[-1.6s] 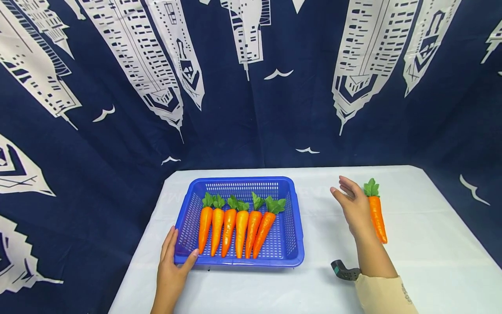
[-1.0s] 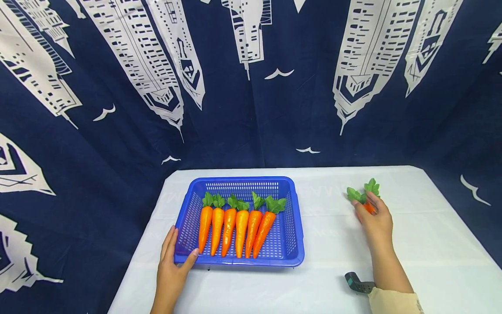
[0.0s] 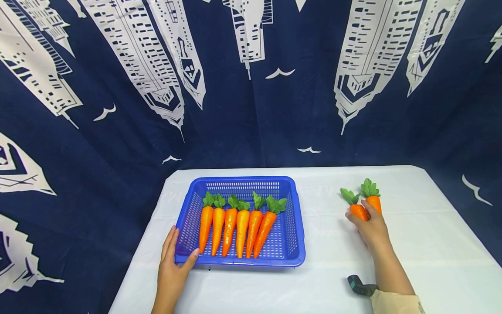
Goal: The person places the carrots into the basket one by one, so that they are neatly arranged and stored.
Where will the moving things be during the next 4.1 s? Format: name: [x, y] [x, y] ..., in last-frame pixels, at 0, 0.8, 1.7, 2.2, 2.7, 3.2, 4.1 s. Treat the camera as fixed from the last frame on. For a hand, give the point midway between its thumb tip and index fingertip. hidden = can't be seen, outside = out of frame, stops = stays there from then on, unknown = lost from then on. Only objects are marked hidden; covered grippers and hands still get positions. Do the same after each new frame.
orange carrot with green leaves: [362, 217] [354, 223] [339, 208] [324, 205] [305, 201] [287, 200] [255, 198]
right hand: [362, 205] [358, 207] [343, 191] [330, 186] [312, 180] [290, 181] [253, 180]

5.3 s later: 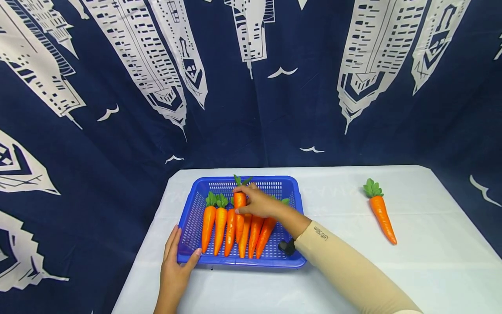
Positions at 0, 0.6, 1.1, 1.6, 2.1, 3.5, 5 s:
orange carrot with green leaves: [239, 214] [238, 221] [240, 223] [241, 224] stops
right hand: [240, 202] [238, 210] [240, 212] [243, 216] [243, 219] [256, 175] [354, 162]

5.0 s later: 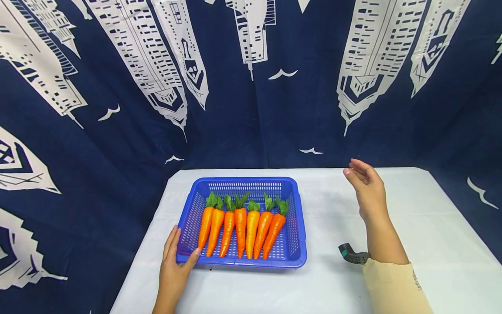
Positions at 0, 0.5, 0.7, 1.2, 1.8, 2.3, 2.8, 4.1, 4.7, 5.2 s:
orange carrot with green leaves: [377, 213] [377, 213] [377, 213] [377, 213] [381, 211] [379, 210] [378, 205] [343, 194] [322, 191] [301, 193]
right hand: [353, 164] [377, 174] [384, 180] [385, 192] [386, 200] [387, 200] [384, 189] [356, 171] [329, 169] [304, 177]

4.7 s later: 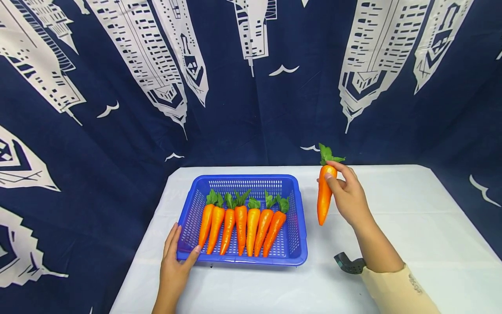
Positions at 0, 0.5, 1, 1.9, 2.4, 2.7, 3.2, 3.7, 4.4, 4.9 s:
orange carrot with green leaves: [325, 191] [303, 192] [280, 194] [262, 194] [255, 200] [250, 207] [250, 217] [249, 223] stops
right hand: [331, 166] [305, 175] [282, 179] [266, 180] [257, 186] [253, 194] [250, 206] [251, 211] [249, 208] [251, 190]

